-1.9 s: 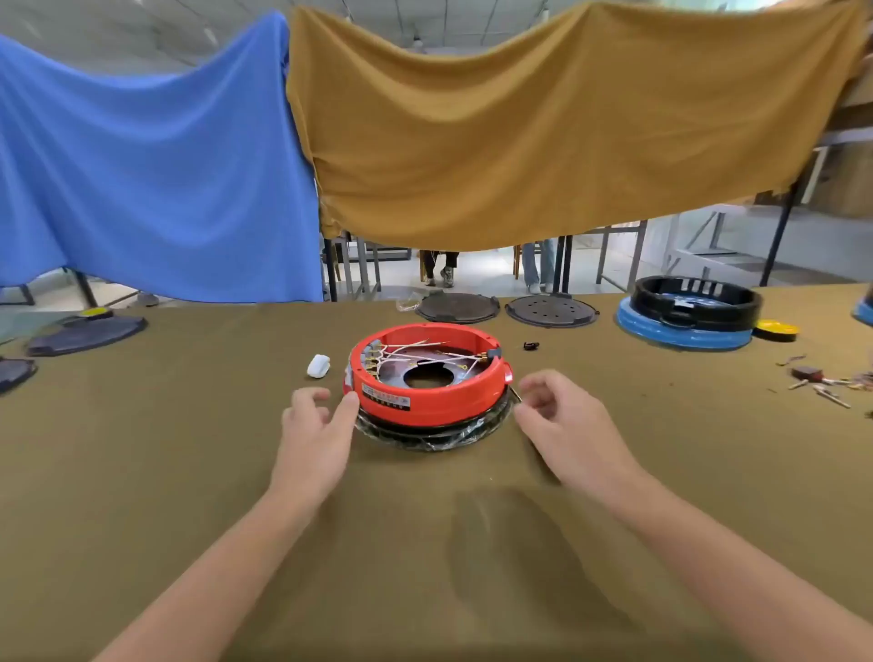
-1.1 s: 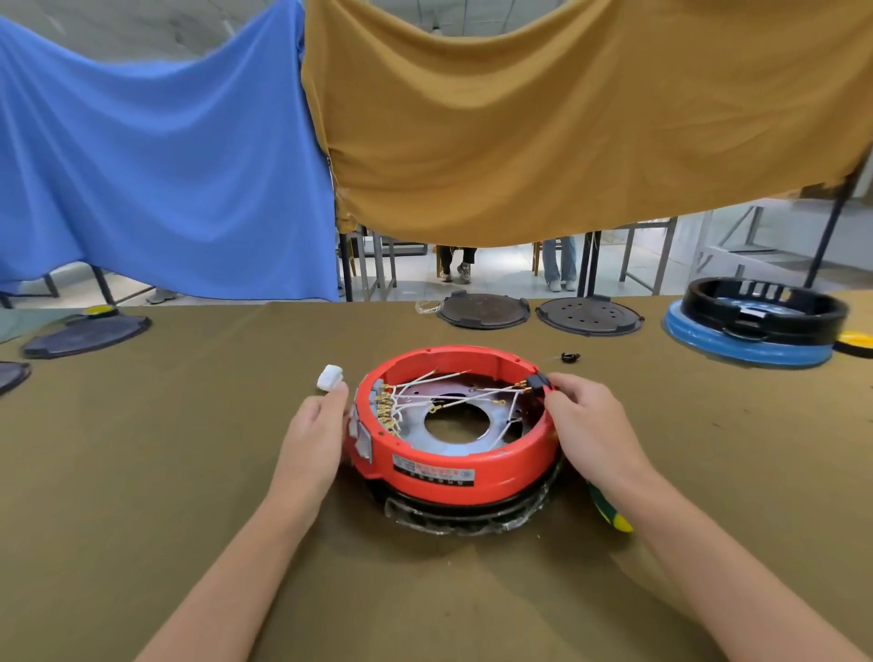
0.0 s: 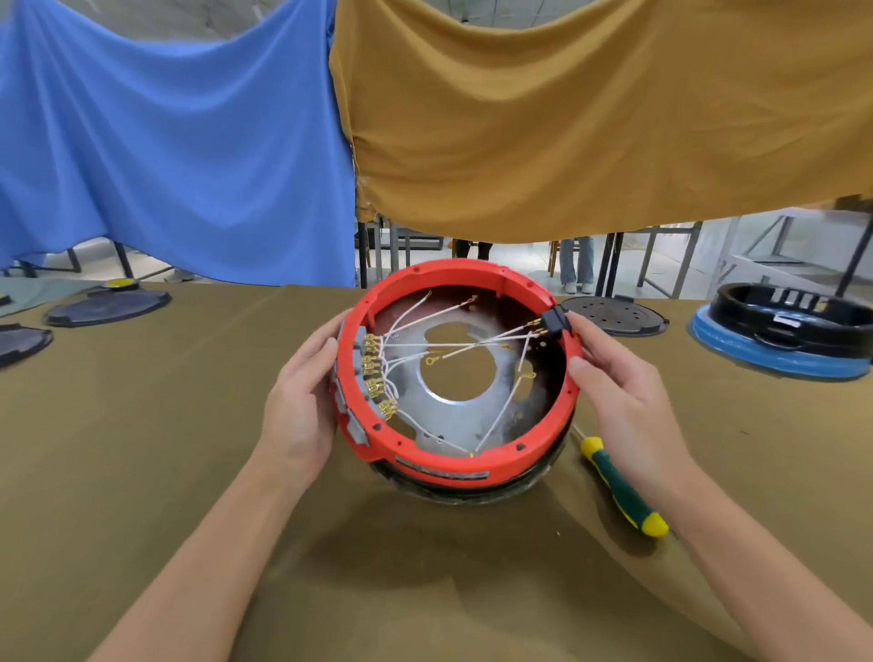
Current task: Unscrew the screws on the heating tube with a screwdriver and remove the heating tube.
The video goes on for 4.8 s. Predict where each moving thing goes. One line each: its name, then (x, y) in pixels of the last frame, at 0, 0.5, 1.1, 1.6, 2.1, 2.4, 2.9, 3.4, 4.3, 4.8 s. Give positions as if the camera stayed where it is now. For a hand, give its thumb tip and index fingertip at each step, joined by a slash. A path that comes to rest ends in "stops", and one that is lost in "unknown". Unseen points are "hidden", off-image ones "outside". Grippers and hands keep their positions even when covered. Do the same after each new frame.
red and black round cooker base: (457, 378) (473, 355) (492, 396) (485, 395) (460, 428) (460, 454) (458, 463) (461, 486) (459, 499) (471, 483)
slim gray precision screwdriver: hidden hidden hidden hidden hidden hidden (658, 505) (666, 447) (592, 409) (592, 378)
left hand: (338, 344)/(365, 318) (341, 332)/(363, 298) (355, 331)/(401, 364) (361, 336)/(397, 355) (356, 359)/(390, 357) (366, 379)/(393, 365) (369, 394)/(398, 379) (353, 430)/(380, 409) (346, 431)/(369, 427) (397, 367)/(402, 378)
right hand: (576, 360)/(571, 308) (590, 359)/(582, 300) (641, 311)/(582, 316) (630, 310)/(571, 327) (593, 365)/(572, 376) (608, 382)/(582, 412) (655, 495)/(648, 494) (637, 462)/(659, 470) (560, 415)/(564, 425) (581, 384)/(568, 398)

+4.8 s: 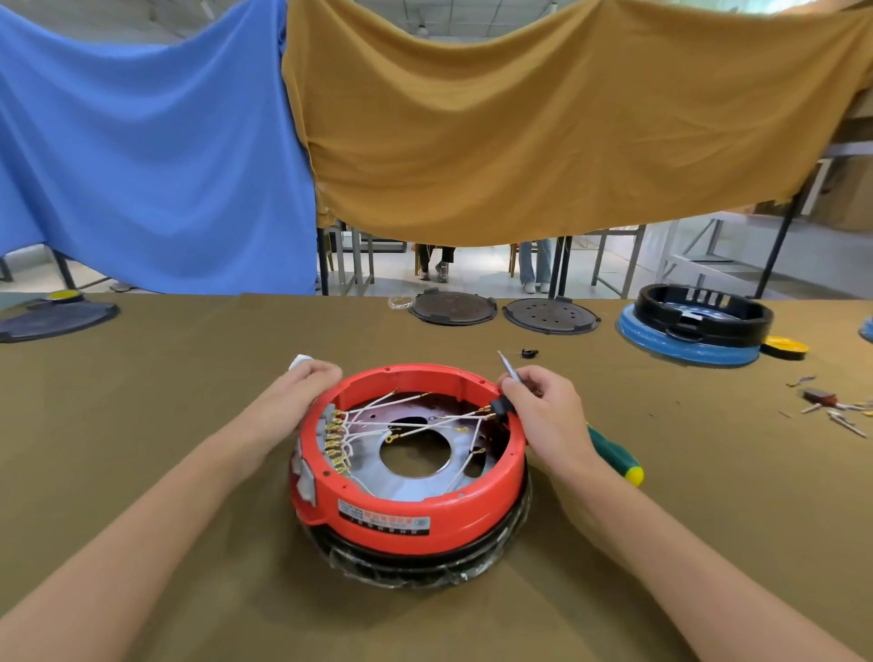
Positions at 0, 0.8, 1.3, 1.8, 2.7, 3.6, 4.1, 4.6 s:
red and black round cooker base: (411, 470) (408, 487) (400, 487) stops
slim gray precision screwdriver: (514, 373) (500, 379) (499, 367) (510, 383) (504, 395) (503, 396) stops
left hand: (342, 370)/(349, 380) (336, 399)/(366, 388) (325, 399)/(347, 396) (455, 405)/(445, 400) (458, 401)/(456, 409) stops
right hand: (505, 378)/(494, 390) (496, 388)/(480, 387) (508, 380)/(499, 363) (509, 363)/(498, 385) (494, 381)/(488, 395) (493, 388)/(487, 392) (492, 393)/(486, 394) (488, 395)/(484, 399)

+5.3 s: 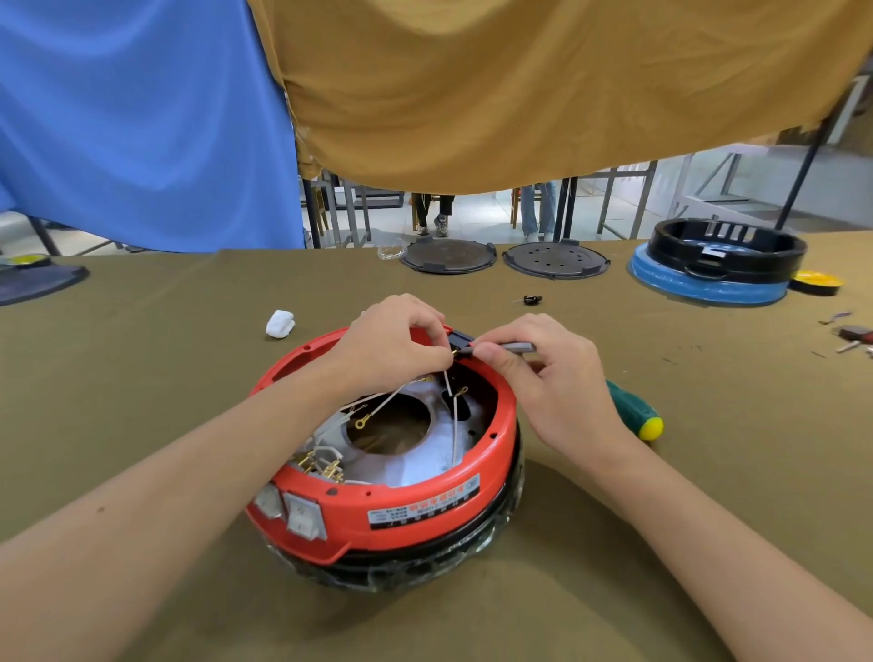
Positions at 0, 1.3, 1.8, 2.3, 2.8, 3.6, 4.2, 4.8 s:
slim gray precision screwdriver: (496, 349) (501, 342) (500, 340) (499, 342) (506, 336) (537, 295) (607, 284) (649, 318)
white wire with brass terminals: hidden hidden hidden hidden hidden (473, 319) (554, 320) (608, 373)
left hand: (446, 355)/(448, 360) (444, 358)/(447, 363) (444, 356)/(446, 363) (444, 357)/(444, 363) (444, 358)/(445, 367) (477, 319)/(475, 324) (359, 342)/(373, 329) (328, 342)/(368, 323)
right hand: (482, 344)/(478, 345) (495, 333)/(488, 340) (492, 333)/(487, 339) (493, 329)/(488, 338) (508, 320)/(493, 337) (497, 324)/(517, 302) (565, 299)/(589, 279) (612, 323)/(622, 322)

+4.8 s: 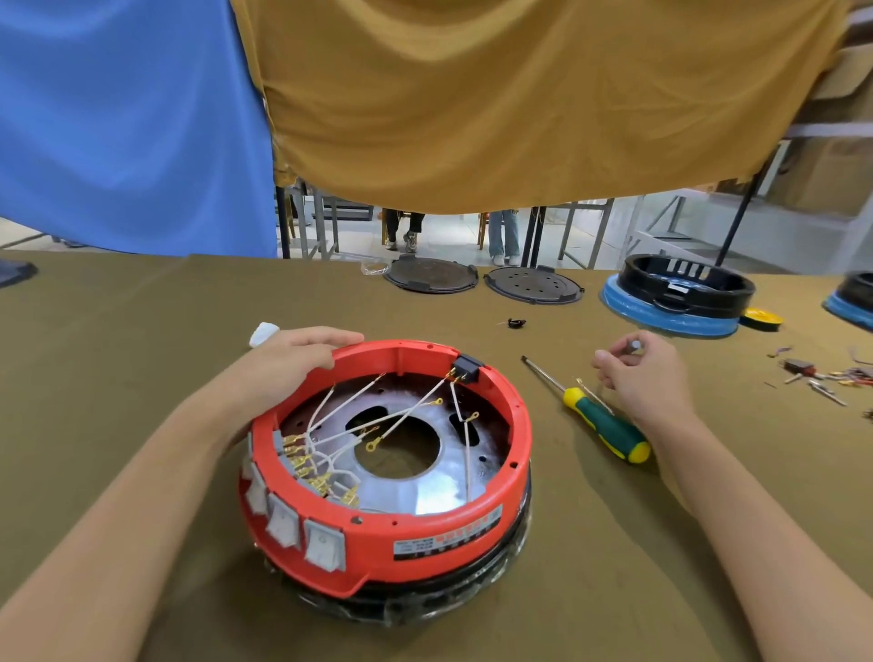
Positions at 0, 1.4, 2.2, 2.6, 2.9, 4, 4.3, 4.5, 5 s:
red and black round cooker base: (387, 475) (406, 508) stops
slim gray precision screwdriver: (633, 347) (524, 350) (527, 365) (521, 369) (518, 372) (518, 376) (521, 370) (523, 365) (520, 372)
white wire with brass terminals: (412, 408) (412, 408) (431, 428) stops
left hand: (327, 359)/(371, 341) (473, 386)/(467, 391) (487, 393)/(476, 406) (475, 394)/(461, 399) (474, 396)/(457, 400) (475, 395)/(464, 399) stops
right hand: (599, 350)/(608, 349) (514, 350)/(495, 333) (529, 338)/(525, 360) (517, 344)/(516, 366) (510, 351)/(509, 369) (504, 359)/(499, 373) (511, 353)/(507, 373) (517, 346)/(513, 366) (509, 355)/(506, 374)

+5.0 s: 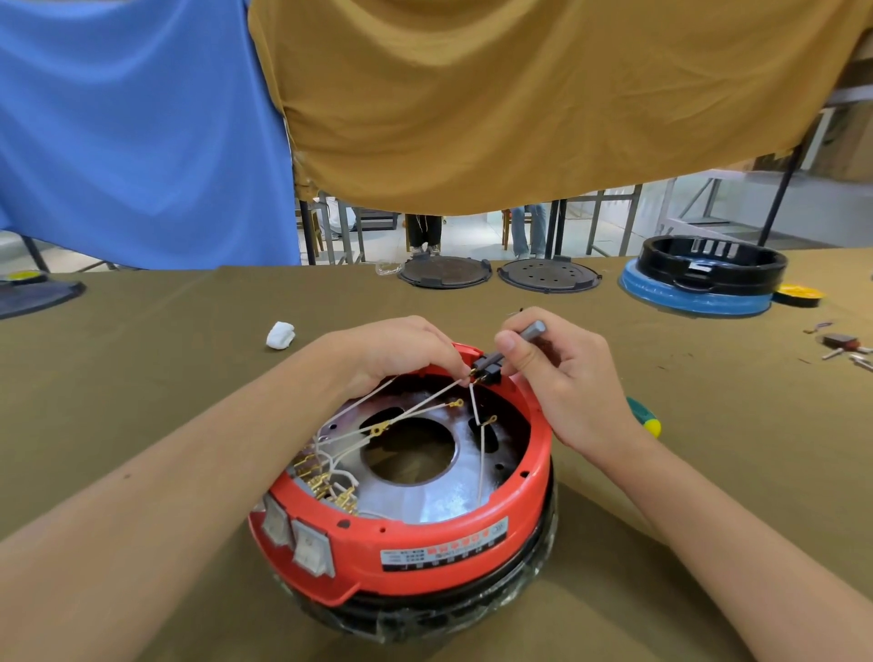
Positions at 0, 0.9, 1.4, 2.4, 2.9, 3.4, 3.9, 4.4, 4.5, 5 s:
slim gray precision screwdriver: (510, 348) (515, 342) (510, 347) (507, 347) (515, 342) (512, 347) (512, 344) (517, 343) (518, 342) (534, 315)
white wire with brass terminals: (424, 403) (423, 402) (423, 400) (423, 402) (423, 400) (422, 402) (421, 402) (421, 402) (421, 403) (423, 385)
left hand: (473, 379)/(465, 384) (470, 377)/(465, 384) (474, 378)/(468, 384) (471, 377)/(462, 385) (471, 378)/(462, 385) (472, 379)/(463, 385) (468, 379)/(462, 387) (470, 379)/(463, 387) (470, 380)/(461, 389) (458, 348)/(459, 363)
right hand: (498, 332)/(497, 351) (509, 323)/(504, 343) (498, 330)/(497, 347) (496, 332)/(497, 352) (512, 324)/(506, 343) (507, 326)/(502, 346) (509, 324)/(504, 343) (519, 321)/(509, 340) (522, 319)/(510, 339) (553, 291)/(525, 306)

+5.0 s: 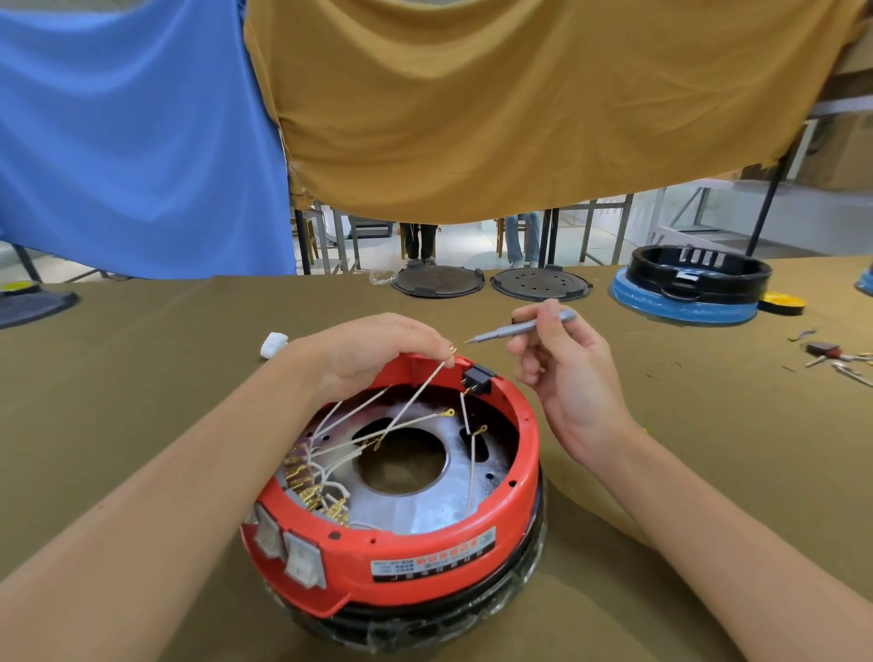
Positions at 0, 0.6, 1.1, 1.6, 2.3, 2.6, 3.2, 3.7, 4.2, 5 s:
red and black round cooker base: (393, 496) (393, 496) (393, 496) (393, 496) (396, 491) (396, 506) (432, 525) (423, 522) (430, 517) (419, 525)
slim gray precision screwdriver: (522, 328) (546, 308) (541, 313) (591, 304) (554, 312) (534, 315) (499, 340) (510, 336) (503, 337) (500, 337)
white wire with brass terminals: (415, 396) (506, 329) (498, 351) (565, 312) (561, 390) hidden hidden hidden hidden hidden
left hand: (449, 359)/(450, 374) (486, 281)/(492, 288) (487, 305)/(495, 310) (496, 294)/(495, 295) (299, 396)/(344, 387) (358, 370)/(380, 360) (344, 388)/(350, 367) (334, 399)/(365, 380) (336, 409)/(364, 376) (352, 390)/(379, 373)
right hand: (541, 304)/(514, 319) (508, 326)/(533, 308) (496, 341)/(527, 320) (558, 311)/(586, 300) (559, 303)/(534, 303) (534, 310)/(515, 315) (479, 370)/(477, 338) (496, 363)/(489, 335) (489, 380)/(481, 339) (507, 325)/(479, 335)

